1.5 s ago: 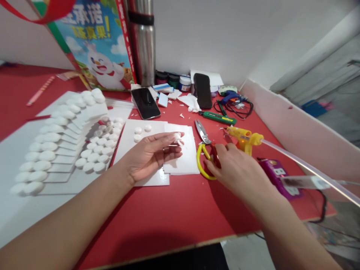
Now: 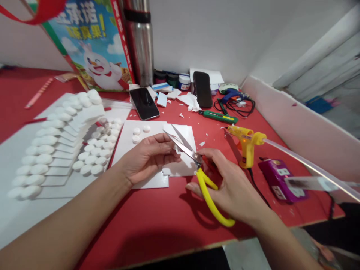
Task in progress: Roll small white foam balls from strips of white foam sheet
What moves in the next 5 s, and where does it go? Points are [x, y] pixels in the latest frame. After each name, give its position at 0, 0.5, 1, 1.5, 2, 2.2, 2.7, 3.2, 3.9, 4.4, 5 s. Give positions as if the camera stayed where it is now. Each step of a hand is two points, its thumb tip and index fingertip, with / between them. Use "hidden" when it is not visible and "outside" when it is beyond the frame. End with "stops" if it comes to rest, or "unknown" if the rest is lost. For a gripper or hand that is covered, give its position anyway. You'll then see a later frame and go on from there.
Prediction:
small round white foam piece: [176, 146] [176, 146] [177, 147] [182, 150] [181, 147] [181, 147] [174, 140] [176, 138] [180, 137] [178, 140] [180, 143]
scissors with yellow and red handles: [200, 168] [200, 168] [221, 152] [210, 169] [204, 171] [204, 171] [220, 156] [199, 164] [195, 164] [199, 164] [200, 167]
left hand: [177, 146]/[176, 140] [176, 146]/[176, 141] [175, 148]/[179, 142] [182, 153]/[181, 143] [182, 153]/[179, 145] [182, 154]/[179, 146] [174, 140]/[177, 130] [175, 141]/[174, 134] [180, 142]/[176, 137] [181, 142]/[176, 137] [178, 145]/[178, 137]
right hand: [190, 182]/[198, 161] [194, 179]/[199, 160] [208, 159]/[215, 152] [194, 187]/[207, 154] [192, 189]/[205, 156] [192, 187]/[204, 156] [202, 171]/[209, 148] [178, 187]/[195, 149] [173, 180]/[192, 154] [185, 168]/[196, 156] [179, 185]/[197, 149]

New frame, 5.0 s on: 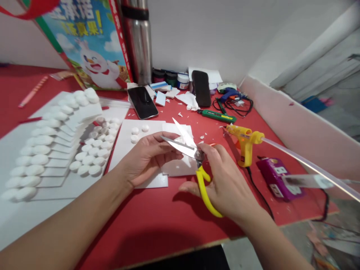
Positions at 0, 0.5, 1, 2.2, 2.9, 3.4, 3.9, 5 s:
scissors with yellow and red handles: [200, 166] [200, 167] [199, 170] [220, 158] [203, 169] [201, 167] [202, 168] [217, 164]
left hand: [178, 144]/[178, 136] [179, 146]/[178, 139] [180, 146]/[179, 144] [181, 143]/[184, 139] [182, 147]/[179, 136] [183, 147]/[182, 138] [179, 147]/[178, 142] [179, 150]/[183, 139]
right hand: [179, 184]/[196, 148] [181, 181]/[198, 152] [184, 177]/[198, 157] [203, 165]/[213, 153] [181, 188]/[198, 158] [180, 183]/[197, 154] [181, 185]/[198, 159] [198, 177]/[211, 153]

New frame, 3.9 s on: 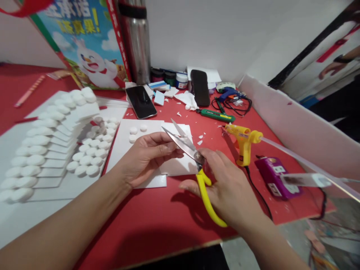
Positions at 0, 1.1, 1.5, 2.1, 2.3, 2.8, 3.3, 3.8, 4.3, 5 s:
scissors with yellow and red handles: [200, 168] [215, 163] [202, 168] [213, 165] [219, 159] [214, 162] [200, 166] [198, 167] [198, 169] [206, 150]
right hand: [179, 185]/[196, 158] [197, 176]/[209, 152] [183, 184]/[199, 151] [196, 169]/[207, 157] [200, 165]/[211, 155] [193, 177]/[206, 156] [179, 186]/[195, 149] [180, 185]/[195, 158] [182, 179]/[196, 160] [201, 150]/[209, 154]

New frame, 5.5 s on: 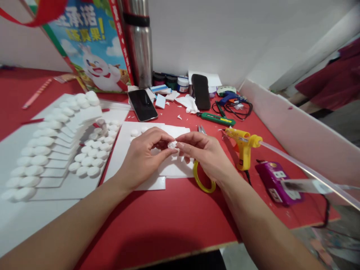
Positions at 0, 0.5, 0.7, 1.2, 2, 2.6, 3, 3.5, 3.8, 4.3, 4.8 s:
small round white foam piece: [172, 145] [174, 142] [175, 143] [177, 145] [176, 140] [177, 139] [173, 141] [174, 146] [176, 147] [174, 145] [136, 145]
left hand: [178, 148]/[177, 144] [179, 144]/[176, 140] [178, 145]/[179, 142] [182, 149]/[184, 141] [177, 144]/[183, 138] [177, 146]/[184, 134] [175, 146]/[177, 138] [177, 149]/[179, 145] [176, 149]/[180, 146] [174, 149]/[173, 144] [137, 149]/[134, 144]
right hand: [176, 145]/[178, 143] [176, 146]/[177, 143] [175, 146]/[178, 144] [179, 145]/[182, 145] [175, 142]/[177, 140] [178, 142]/[180, 139] [181, 145]/[180, 139] [176, 145]/[180, 150] [175, 146]/[181, 152] [193, 125]/[185, 140] [191, 129]/[187, 138]

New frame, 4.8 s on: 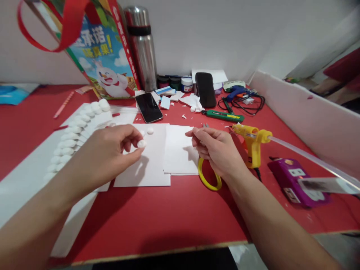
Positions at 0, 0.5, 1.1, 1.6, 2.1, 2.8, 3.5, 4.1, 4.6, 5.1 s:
thin white sheet: [181, 150] [181, 150] [181, 150] [181, 150] [181, 150] [179, 147] [205, 134] [181, 173] [181, 169] [178, 164]
left hand: [143, 147]/[140, 144] [138, 148]/[134, 148] [163, 134]/[157, 130] [161, 129]/[163, 129] [160, 129]/[162, 126] [161, 131]/[163, 127] [173, 124]/[176, 130] [184, 163]/[188, 151] [185, 158]/[188, 148] [185, 141]/[183, 142]
right hand: [192, 127]/[189, 136] [192, 130]/[188, 136] [176, 166]/[178, 163] [177, 164]/[178, 163] [174, 166]/[175, 165] [183, 152]/[185, 152] [222, 117]/[223, 123] [204, 123]/[206, 129] [199, 128]/[203, 133] [189, 138]/[194, 133]

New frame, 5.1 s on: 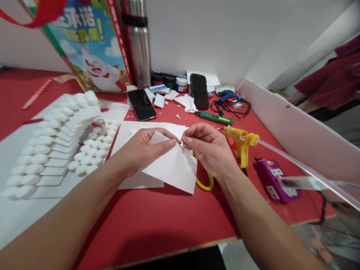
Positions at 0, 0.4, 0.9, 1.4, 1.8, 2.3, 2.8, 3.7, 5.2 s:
thin white sheet: [174, 165] [173, 169] [173, 168] [173, 167] [172, 166] [173, 167] [179, 157] [183, 149] [182, 157]
left hand: [182, 141]/[179, 143] [185, 144]/[176, 147] [182, 143]/[175, 144] [186, 146]/[176, 147] [186, 149]/[178, 148] [180, 141]/[173, 144] [171, 136]/[165, 135] [158, 130]/[166, 127] [164, 132]/[170, 129]
right hand: [186, 139]/[190, 133] [181, 144]/[185, 144] [181, 145]/[187, 143] [178, 143]/[184, 140] [186, 134]/[187, 141] [174, 143]/[183, 159] [177, 152]/[174, 140] [189, 138]/[185, 130] [178, 147]/[183, 144]

